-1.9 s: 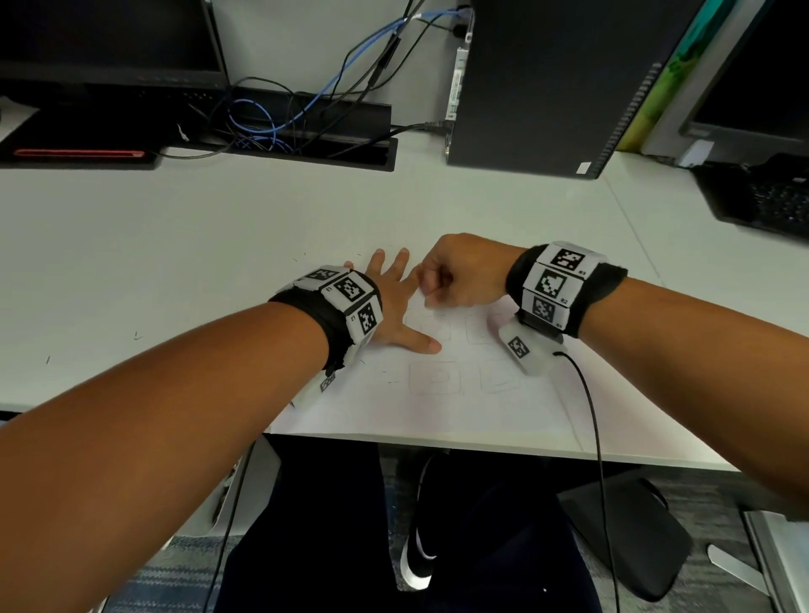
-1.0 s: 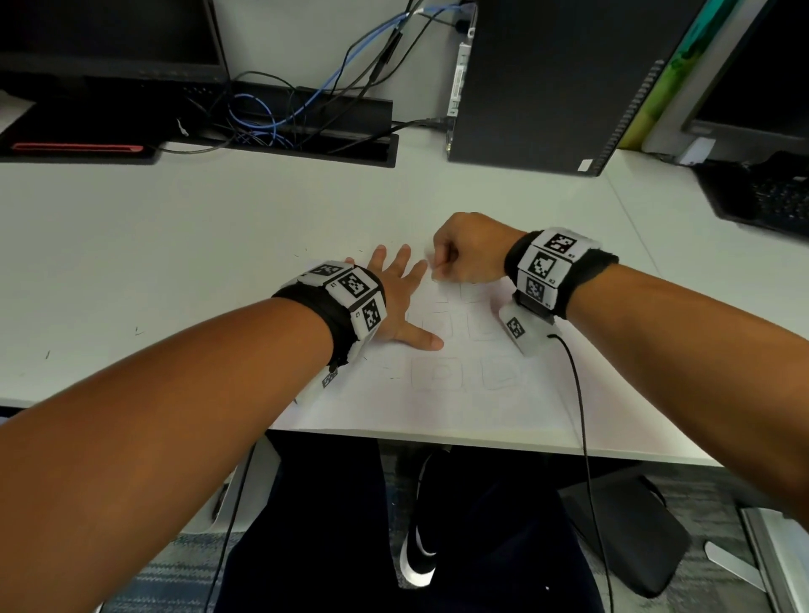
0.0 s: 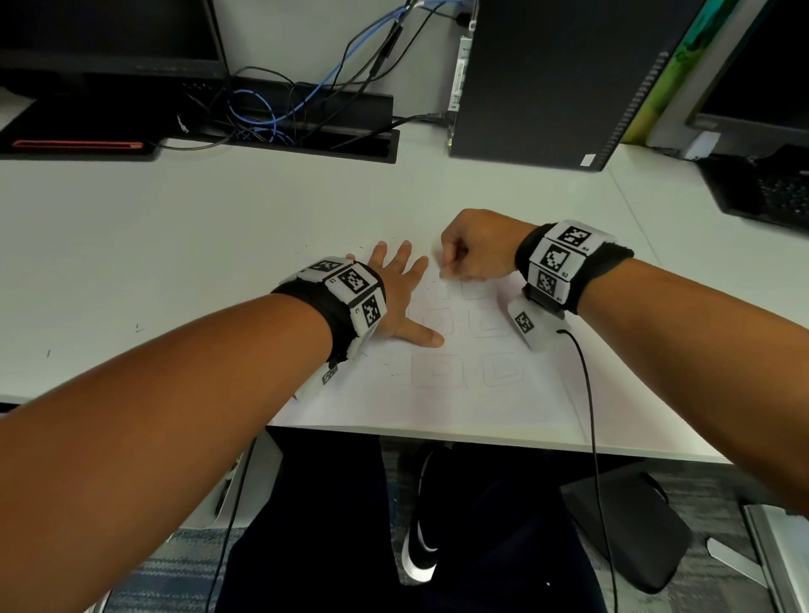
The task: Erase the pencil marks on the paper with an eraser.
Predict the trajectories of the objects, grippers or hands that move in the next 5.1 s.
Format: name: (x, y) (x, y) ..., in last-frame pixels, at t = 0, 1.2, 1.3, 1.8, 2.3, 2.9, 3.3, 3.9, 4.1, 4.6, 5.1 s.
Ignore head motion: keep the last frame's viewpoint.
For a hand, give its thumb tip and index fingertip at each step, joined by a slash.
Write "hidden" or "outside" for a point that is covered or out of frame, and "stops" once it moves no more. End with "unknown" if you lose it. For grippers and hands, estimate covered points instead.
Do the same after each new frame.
small white eraser: (442, 277) (445, 298) (447, 286) (442, 298) (439, 293) hidden hidden hidden hidden hidden hidden
left hand: (442, 343)/(421, 257) (440, 344)/(421, 258) (441, 343)/(420, 257) (440, 346)/(420, 257) (437, 345)/(415, 258) (416, 360)/(405, 267) (419, 360)/(407, 270) (418, 358)/(407, 270) (420, 356)/(404, 263) stops
right hand: (447, 274)/(456, 274) (451, 296)/(461, 296) (455, 286)/(462, 286) (450, 292)/(457, 293) (451, 284)/(453, 288) (415, 308)/(425, 308) (410, 299)/(422, 301) (412, 332)/(423, 331) (422, 302)/(433, 302) (423, 320)/(433, 319) (438, 297)/(447, 298)

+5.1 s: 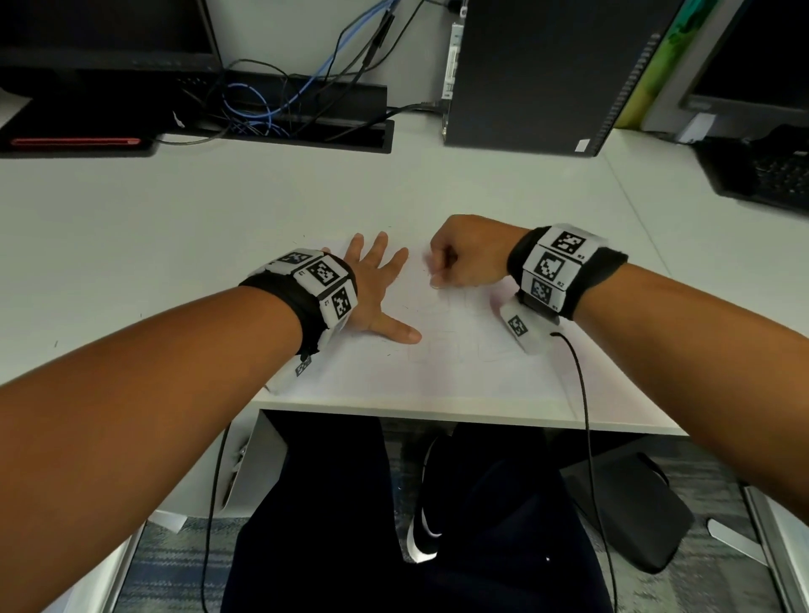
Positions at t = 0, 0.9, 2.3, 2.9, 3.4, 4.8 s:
left hand: (418, 341)/(401, 251) (416, 340)/(402, 250) (435, 348)/(428, 260) (436, 347)/(425, 256) (436, 346)/(424, 255) (404, 367)/(408, 269)
right hand: (434, 283)/(444, 283) (428, 306)/(437, 305) (435, 313)/(447, 314) (446, 292)/(456, 293) (449, 298)/(456, 299) (440, 300)/(452, 299)

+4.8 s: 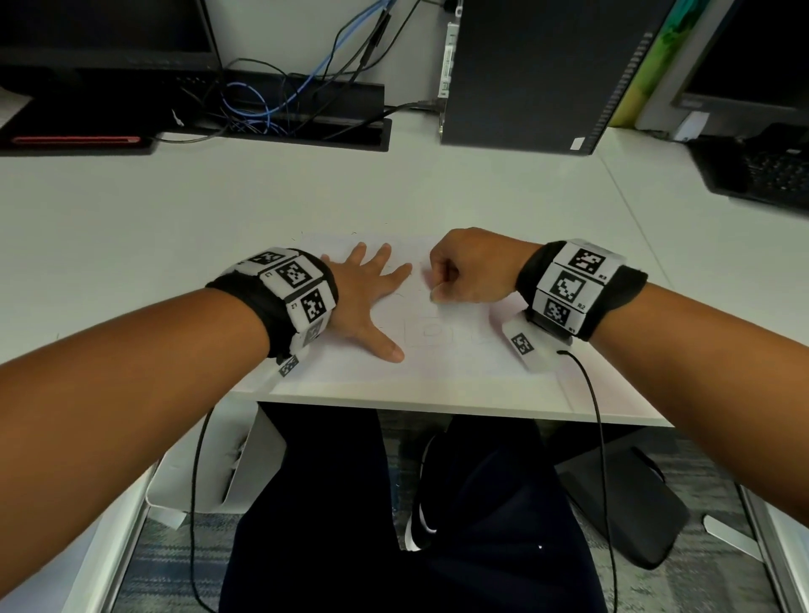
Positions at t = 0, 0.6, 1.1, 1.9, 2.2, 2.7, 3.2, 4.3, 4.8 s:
left hand: (400, 360)/(404, 265) (405, 356)/(415, 270) (405, 354)/(412, 285) (404, 354)/(411, 262) (405, 355)/(412, 261) (404, 357)/(410, 258) (403, 357)/(412, 257) (424, 365)/(436, 283) (424, 363)/(437, 274)
right hand: (435, 295)/(447, 294) (414, 300)/(424, 301) (406, 329)/(417, 329) (416, 317)/(426, 319) (421, 314)/(430, 315) (429, 311)/(441, 310) (430, 316)/(442, 314) (430, 321)/(441, 320) (437, 321)/(449, 322)

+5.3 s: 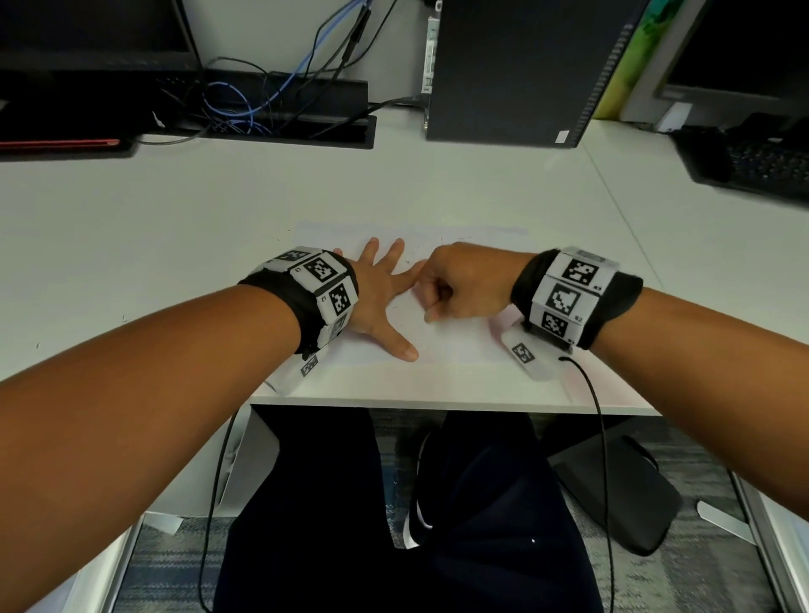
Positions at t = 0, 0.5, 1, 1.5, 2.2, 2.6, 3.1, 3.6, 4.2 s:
small white eraser: hidden (437, 309) (437, 310) (438, 311) (488, 255) (438, 265) hidden hidden hidden
white sheet of paper with pencil marks: (411, 291) (411, 291) (411, 291) (411, 291) (408, 306) stops
left hand: (412, 361)/(423, 266) (414, 360)/(421, 261) (413, 360)/(420, 260) (413, 359)/(421, 261) (396, 366)/(406, 272) (436, 302)/(406, 232) (437, 304)/(412, 238) stops
right hand: (428, 318)/(440, 318) (438, 306)/(446, 306) (437, 330)/(450, 330) (438, 308)/(447, 309) (492, 248)/(496, 253) (441, 265)/(448, 263) (425, 255)/(433, 255) (426, 257)/(434, 258) (434, 255)/(442, 256)

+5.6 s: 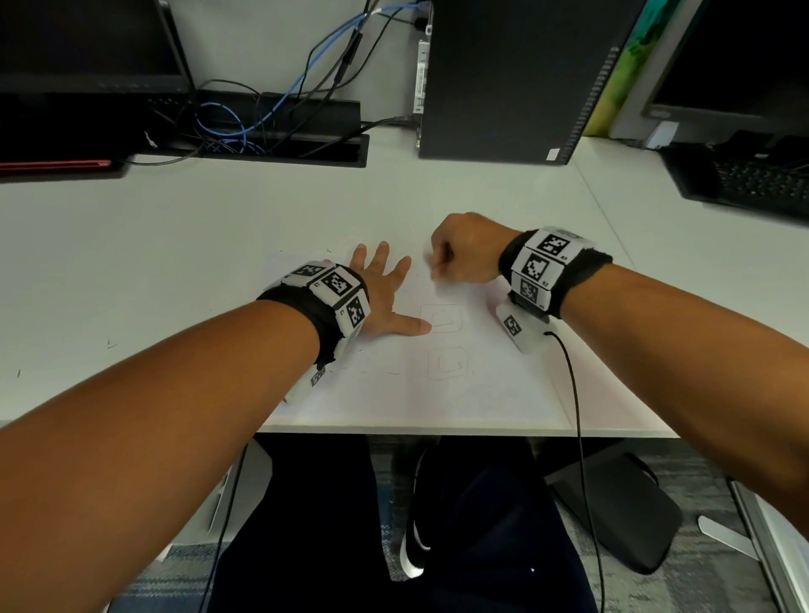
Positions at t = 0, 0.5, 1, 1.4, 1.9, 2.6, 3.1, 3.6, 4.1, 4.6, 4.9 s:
small white eraser: hidden hidden (444, 276) (440, 286) (445, 289) (450, 294) (452, 278) (453, 298) (452, 276) (447, 293) (444, 294)
left hand: (430, 327)/(405, 257) (429, 327)/(404, 257) (429, 329)/(405, 258) (448, 325)/(430, 259) (448, 327)/(428, 258) (446, 329)/(428, 259) (447, 329)/(429, 259) (446, 330)/(429, 260) (446, 329)/(429, 260) (446, 329)/(428, 260) (442, 338)/(422, 261)
right hand: (438, 274)/(446, 276) (437, 285)/(442, 288) (448, 272)/(453, 273) (444, 281)/(451, 282) (443, 291)/(451, 291) (451, 291)/(459, 290) (454, 277)/(461, 278) (457, 291)/(464, 292) (455, 274)/(461, 276) (451, 287)/(456, 288) (446, 297)/(448, 298)

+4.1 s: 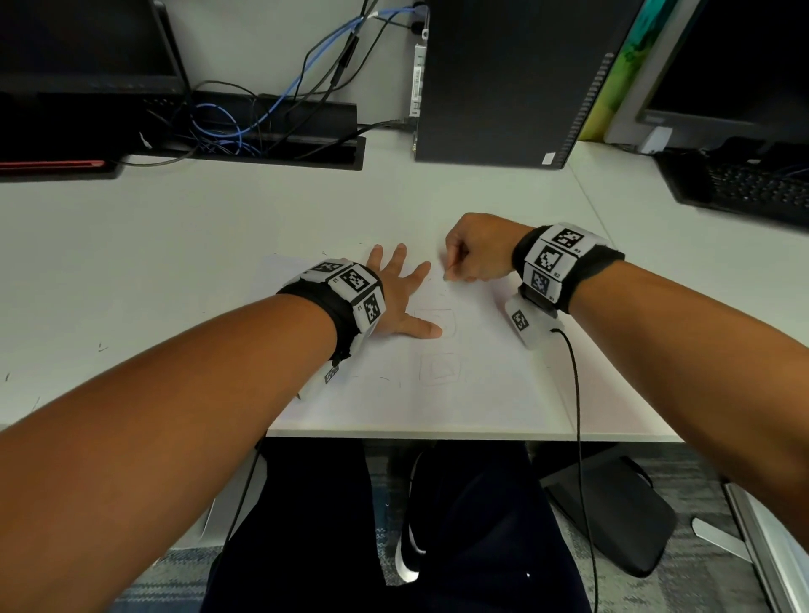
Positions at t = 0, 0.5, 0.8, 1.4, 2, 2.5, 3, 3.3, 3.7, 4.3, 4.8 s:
small white eraser: (447, 279) (442, 296) (439, 297) (416, 327) hidden hidden hidden hidden hidden hidden (437, 294)
left hand: (441, 333)/(425, 263) (441, 332)/(423, 263) (437, 342)/(418, 264) (428, 360)/(409, 275) (427, 361)/(412, 281) (428, 362)/(411, 275) stops
right hand: (450, 278)/(456, 280) (446, 290)/(451, 292) (441, 300)/(443, 301) (420, 321)/(431, 321) (417, 302)/(426, 304) (419, 326)/(432, 325) (430, 300)/(443, 297) (421, 325)/(435, 322) (420, 312)/(433, 312) (425, 334)/(435, 334) (440, 291)/(449, 292)

